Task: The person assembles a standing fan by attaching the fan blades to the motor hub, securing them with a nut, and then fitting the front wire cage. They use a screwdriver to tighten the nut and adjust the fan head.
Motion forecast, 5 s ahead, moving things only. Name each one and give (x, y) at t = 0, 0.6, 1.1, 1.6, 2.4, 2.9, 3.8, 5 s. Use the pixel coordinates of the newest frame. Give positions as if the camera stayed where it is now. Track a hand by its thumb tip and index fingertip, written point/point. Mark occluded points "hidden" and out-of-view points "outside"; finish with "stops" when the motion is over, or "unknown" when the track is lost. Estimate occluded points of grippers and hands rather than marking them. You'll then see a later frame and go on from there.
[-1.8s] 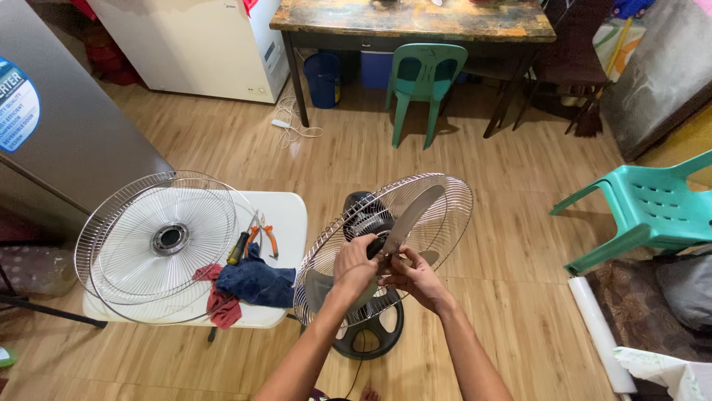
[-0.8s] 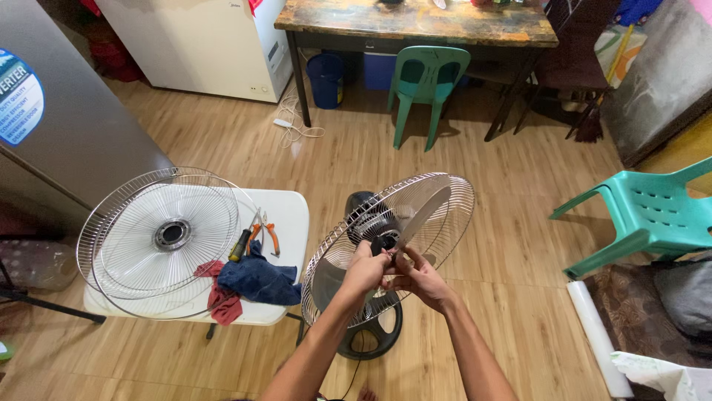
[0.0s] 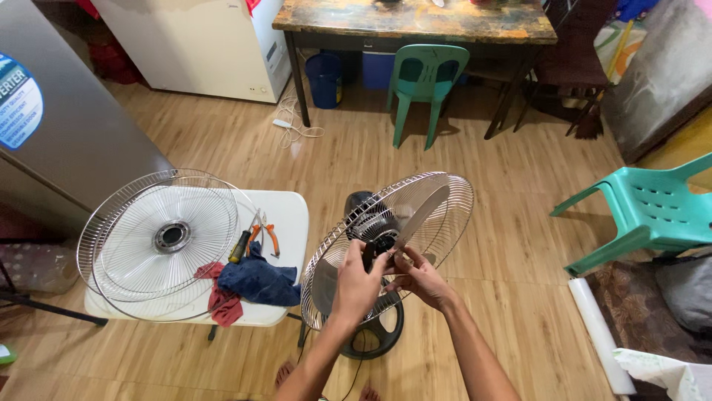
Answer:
black-handled screwdriver: (370, 255) (365, 260) (365, 260) (374, 255) (375, 240) (372, 242) hidden hidden
left hand: (383, 253)/(369, 253) (360, 269)/(359, 249) (361, 266)/(358, 252) (381, 259)/(372, 252) (381, 261)/(374, 251) (367, 264)/(366, 248) (366, 264)/(361, 260) (371, 261)/(365, 255)

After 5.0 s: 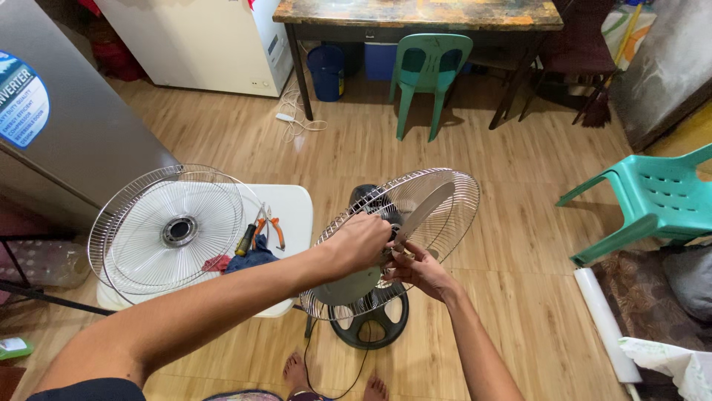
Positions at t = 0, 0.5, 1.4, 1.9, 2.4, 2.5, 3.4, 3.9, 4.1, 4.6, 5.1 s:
left hand: (375, 253)/(369, 248) (383, 247)/(385, 242) (385, 249)/(385, 243) (381, 246)/(390, 233) (381, 244)/(386, 234) (373, 245)/(370, 241) (381, 251)/(383, 232) (386, 242)/(382, 237) (373, 247)/(368, 248) (375, 243)/(376, 232) (376, 245)/(375, 242)

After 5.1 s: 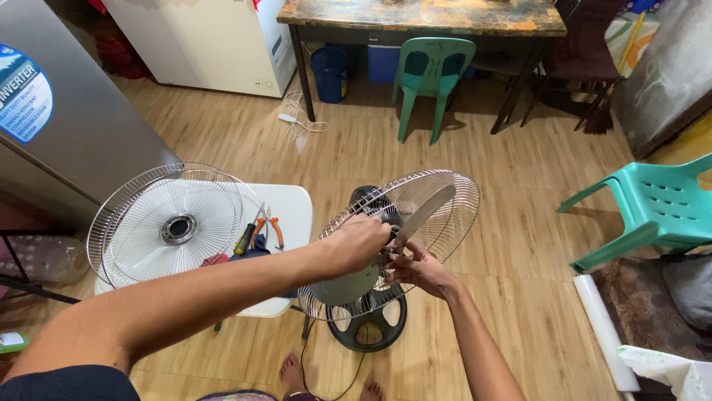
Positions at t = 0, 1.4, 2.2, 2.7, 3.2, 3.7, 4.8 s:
left hand: (375, 247)/(375, 243) (387, 272)/(387, 244) (380, 277)/(378, 257) (381, 263)/(386, 253) (374, 256)/(370, 260) (379, 257)/(365, 253) (377, 250)/(370, 250)
right hand: (396, 256)/(389, 245) (405, 265)/(403, 249) (402, 272)/(399, 251) (402, 268)/(399, 248) (399, 258)/(392, 247) stops

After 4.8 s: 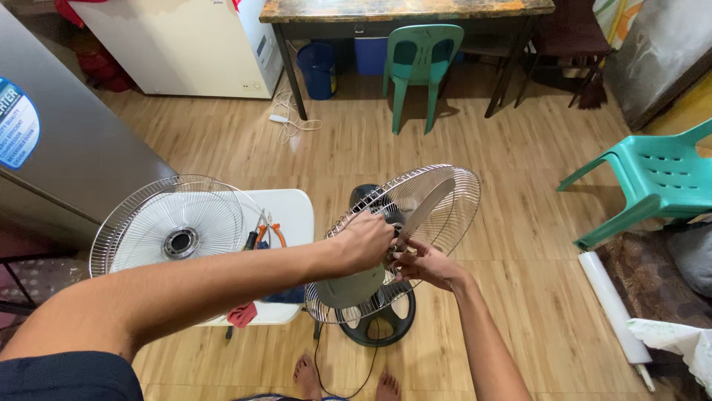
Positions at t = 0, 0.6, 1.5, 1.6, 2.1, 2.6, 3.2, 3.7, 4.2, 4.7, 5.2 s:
left hand: (380, 248)/(372, 249) (391, 243)/(389, 236) (389, 246)/(389, 238) (389, 243)/(391, 239) (390, 240)/(387, 227) (389, 242)/(390, 235) (388, 241)/(386, 235) (396, 239)/(397, 234) (395, 231)/(389, 227) (402, 227)/(400, 224) (394, 237)/(391, 221)
right hand: (400, 256)/(392, 242) (398, 254)/(407, 246) (401, 256)/(405, 241) (402, 255)/(405, 239) (398, 254)/(403, 255) stops

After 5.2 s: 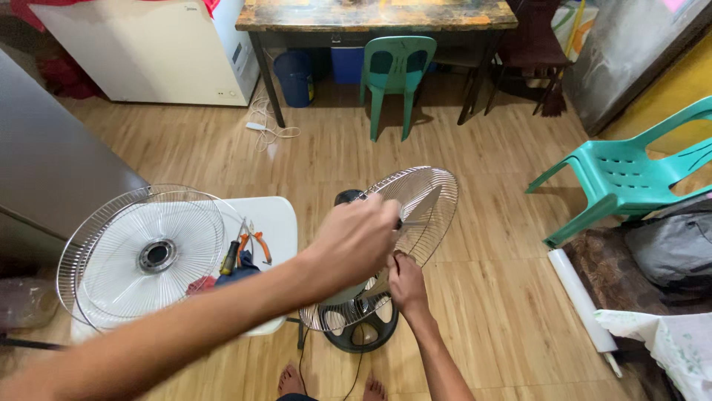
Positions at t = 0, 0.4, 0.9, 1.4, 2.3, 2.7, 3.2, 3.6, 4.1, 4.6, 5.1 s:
black-handled screwdriver: (398, 223) (324, 228) (295, 253) (293, 213) (253, 226) (247, 252) (243, 268) (253, 270) (270, 274) (304, 223) (288, 246)
grey three-blade fan propeller: (393, 254) (386, 249) (381, 250) (376, 249) (371, 252) (375, 257) (362, 255) (365, 251) (367, 260) stops
left hand: (381, 240)/(378, 224) (344, 252)/(321, 226) (305, 265)/(297, 262) (299, 214)/(289, 212) (260, 229)/(258, 235) (257, 257)/(259, 263) (252, 270)/(255, 280) (259, 273)/(264, 277) (270, 277)/(273, 260) (310, 228)/(308, 218) (288, 245)/(285, 238)
right hand: (390, 255)/(390, 261) (393, 252)/(388, 259) (386, 256)/(386, 260) (375, 255)/(374, 262) (360, 254)/(391, 254) (373, 267)/(400, 265) (360, 279)/(365, 274) (360, 261)/(368, 244) (370, 268)/(390, 249) (364, 268)/(371, 265) (367, 270)/(382, 264)

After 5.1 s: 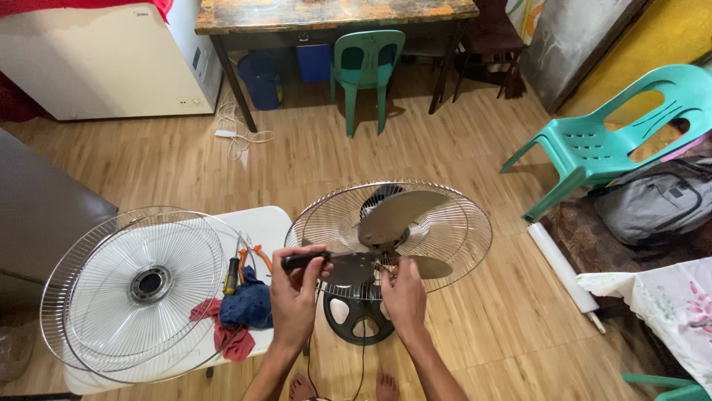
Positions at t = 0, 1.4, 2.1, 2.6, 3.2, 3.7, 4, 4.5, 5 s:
black-handled screwdriver: (316, 258) (371, 223) (376, 241) (375, 242) (378, 244) (371, 235) (339, 312) (249, 272) (256, 274)
left hand: (316, 258)/(311, 251) (377, 223)/(365, 215) (371, 234)/(364, 227) (372, 233)/(363, 230) (364, 231)/(356, 226) (359, 237)/(354, 229) (326, 319)/(318, 316) (271, 285)/(259, 287) (273, 296)/(259, 290)
right hand: (384, 271)/(398, 263) (399, 268)/(414, 265) (386, 255)/(390, 250) (387, 256)/(391, 252) (387, 256)/(390, 252) (386, 255)/(389, 252) (389, 267)/(405, 261) (315, 308)/(317, 305) (285, 339)/(287, 325)

